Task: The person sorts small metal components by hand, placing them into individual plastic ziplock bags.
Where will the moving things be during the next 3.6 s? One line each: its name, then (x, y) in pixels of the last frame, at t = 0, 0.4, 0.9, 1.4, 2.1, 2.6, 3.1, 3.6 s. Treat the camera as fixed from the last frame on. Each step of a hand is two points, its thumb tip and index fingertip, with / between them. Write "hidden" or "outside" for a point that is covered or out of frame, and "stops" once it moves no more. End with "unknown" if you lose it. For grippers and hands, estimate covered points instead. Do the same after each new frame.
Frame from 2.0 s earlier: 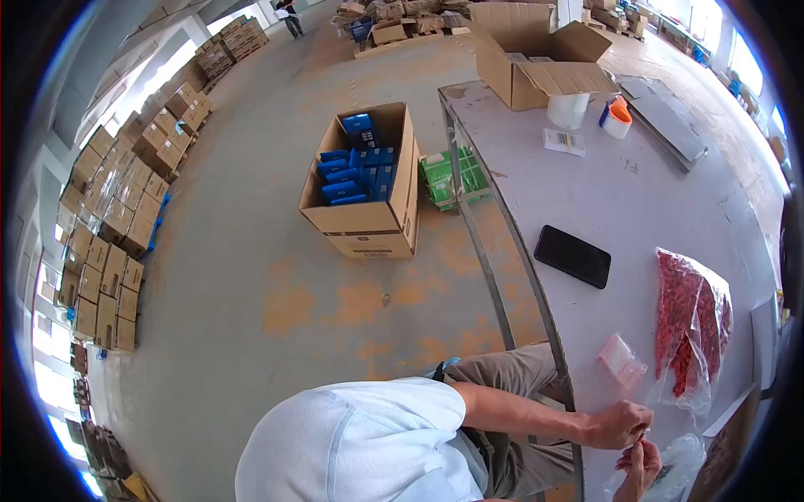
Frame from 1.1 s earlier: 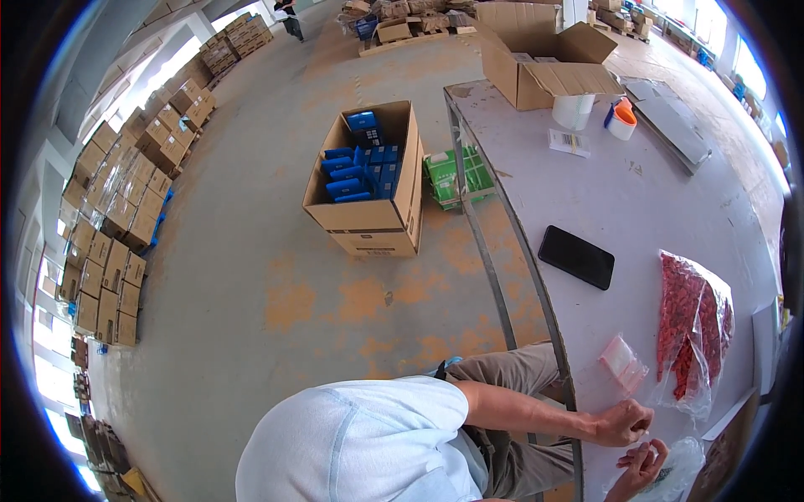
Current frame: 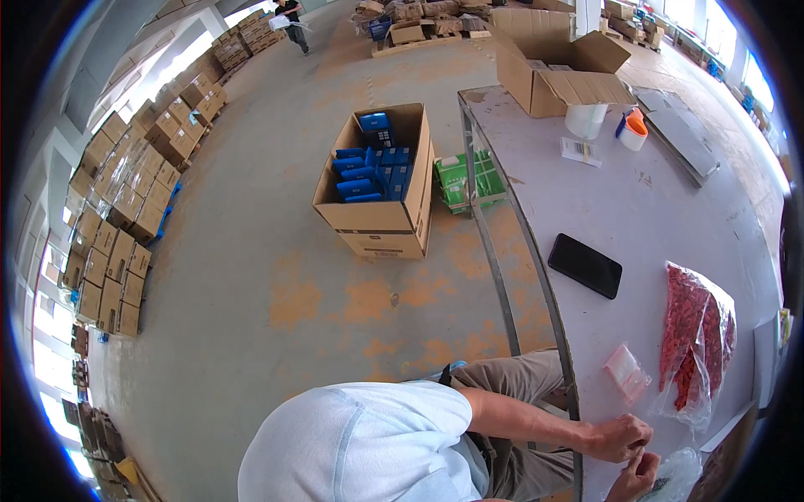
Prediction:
small clear ziplock bag with red parts: (642, 450) (643, 452) (640, 451) (638, 450) hidden hidden hidden (629, 461)
left hand: (635, 450)/(635, 446) (638, 442)/(637, 439) (641, 443)/(638, 441) (639, 461)/(642, 455) (635, 467)/(635, 459) (645, 456)/(643, 450) (641, 450)/(643, 448) (635, 455)/(637, 453)
right hand: (642, 447)/(641, 454) (643, 450)/(648, 452) (633, 452)/(639, 450) (639, 462)/(640, 460) (649, 455)/(648, 453) (655, 449)/(648, 448) (641, 464)/(638, 464) (638, 465)/(635, 461)

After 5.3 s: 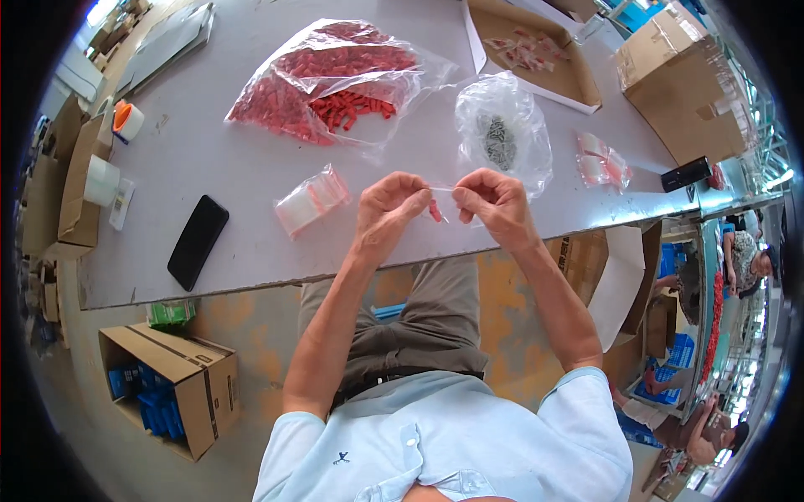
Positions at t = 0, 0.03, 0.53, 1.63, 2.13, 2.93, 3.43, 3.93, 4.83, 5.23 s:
small clear ziplock bag with red parts: (440, 206) (438, 205) (427, 212) (419, 232) (404, 238) hidden hidden hidden hidden hidden
left hand: (426, 195)/(427, 191) (426, 195)/(427, 191) (423, 201)/(425, 196) (410, 215)/(411, 214) (411, 216)/(411, 220) (431, 208)/(433, 198) (429, 244)/(434, 229) (459, 270)/(462, 258) (470, 276)/(477, 271) (467, 279)/(471, 276)
right hand: (453, 194)/(453, 196) (453, 194)/(452, 196) (443, 202)/(444, 192) (431, 229)/(433, 224) (440, 246)/(439, 243) (467, 218)/(441, 191) (460, 256)/(435, 244) (491, 267)/(478, 278) (503, 265)/(495, 283) (496, 269)/(486, 286)

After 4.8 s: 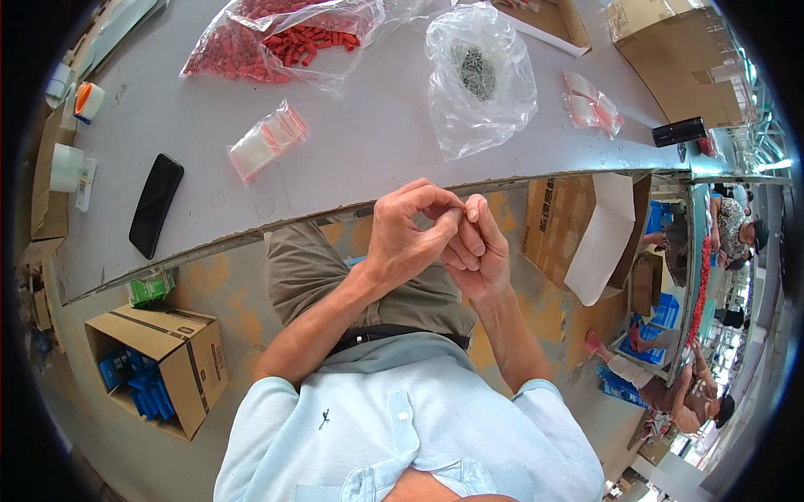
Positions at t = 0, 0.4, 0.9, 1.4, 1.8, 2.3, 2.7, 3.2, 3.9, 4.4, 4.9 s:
left hand: (450, 212)/(458, 207) (446, 215)/(451, 212) (440, 219)/(437, 213) (433, 209)/(433, 208) (433, 208)/(435, 206) (440, 214)/(444, 208) (436, 215)/(439, 210) (432, 211)/(434, 207) (467, 206)/(462, 213) (495, 211)/(491, 220) (512, 214)/(509, 229)
right hand: (488, 200)/(479, 219) (480, 205)/(469, 223) (468, 209)/(459, 227) (469, 207)/(461, 223) (478, 206)/(465, 223) (472, 207)/(459, 225) (466, 209)/(457, 227) (463, 207)/(454, 220) (535, 216)/(527, 242) (538, 223)/(529, 241) (528, 222)/(518, 239)

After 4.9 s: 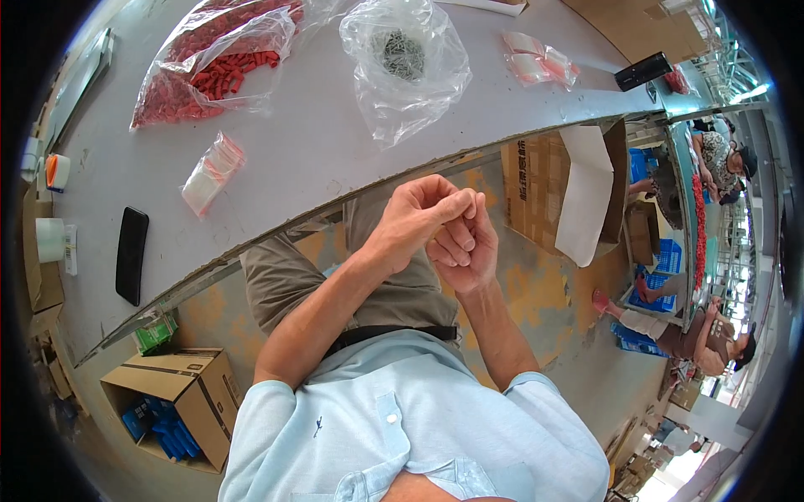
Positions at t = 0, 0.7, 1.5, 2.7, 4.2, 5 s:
small clear ziplock bag: hidden hidden hidden (283, 156) (292, 149) (315, 159)
left hand: (460, 189)/(462, 205) (407, 185)/(419, 183) (238, 183)/(228, 163) (278, 164)/(274, 147) (295, 168)/(289, 174) (310, 171)/(305, 172)
right hand: (484, 193)/(473, 214) (480, 186)/(466, 215) (245, 130)/(247, 126) (290, 141)/(276, 135) (306, 166)/(311, 160) (322, 162)/(324, 164)

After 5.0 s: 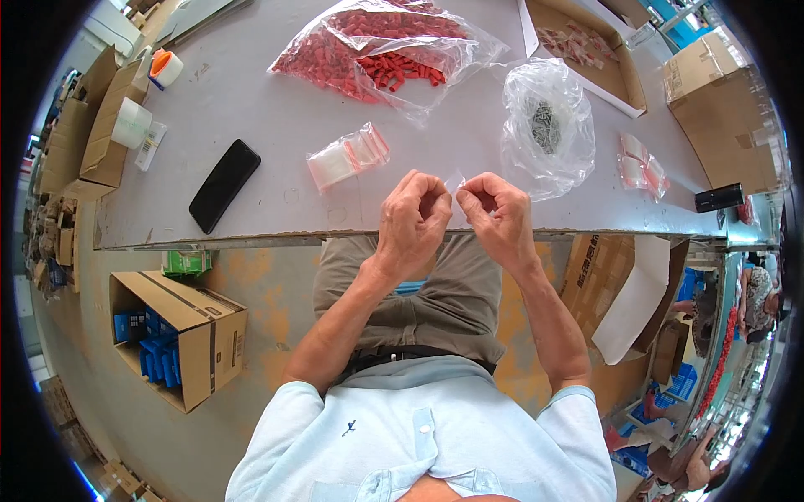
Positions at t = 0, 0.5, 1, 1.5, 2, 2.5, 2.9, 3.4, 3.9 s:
small clear ziplock bag: (454, 188) (458, 184) (466, 195) (460, 195) (467, 189) (474, 192) (477, 178) stops
left hand: (445, 196)/(440, 196) (442, 194)/(434, 187) (450, 208)/(450, 204) (451, 205)/(450, 204) (452, 196)/(447, 193) (456, 193)/(457, 188) (462, 180)/(463, 175) stops
right hand: (460, 194)/(460, 196) (472, 192)/(474, 199) (463, 205)/(464, 206) (472, 209)/(476, 207) (476, 204)/(479, 206) (481, 204)/(483, 203) (545, 137)/(544, 127) (538, 136)/(538, 131) (551, 129)/(549, 126)

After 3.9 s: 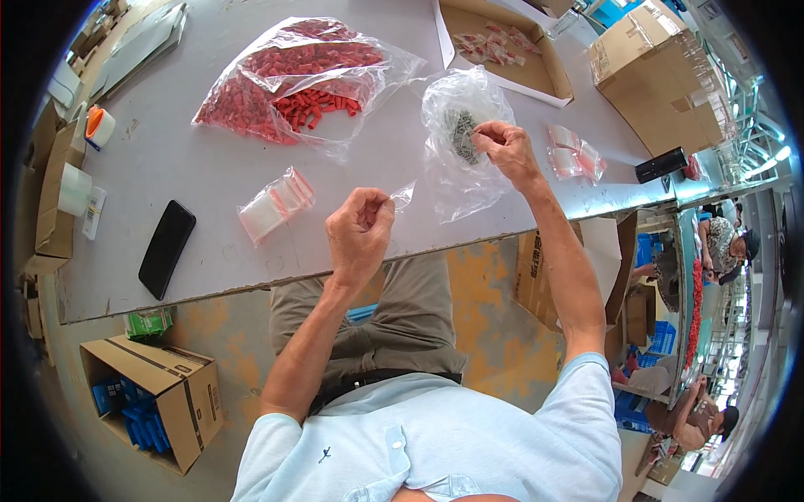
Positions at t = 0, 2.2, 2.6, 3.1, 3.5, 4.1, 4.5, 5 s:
small clear ziplock bag: (401, 198) (386, 180) (381, 181) (375, 182) (370, 188) (359, 183) stops
small metal screw: (475, 136) (391, 179) hidden hidden hidden hidden hidden hidden
red plastic wall plug: hidden hidden hidden hidden hidden (361, 130) (363, 151) (366, 180)
left hand: (389, 203)/(387, 201) (380, 186)/(378, 187) (364, 181)/(366, 181) (353, 188)/(355, 187) (357, 197)/(359, 193) (348, 192)/(348, 189) stops
right hand: (474, 138)/(472, 135) (397, 177)/(403, 184) (469, 139)/(470, 144) (411, 136)/(411, 133) (321, 123)/(318, 115) (371, 135)/(364, 125) (388, 184)/(369, 173) (385, 197)/(369, 185)

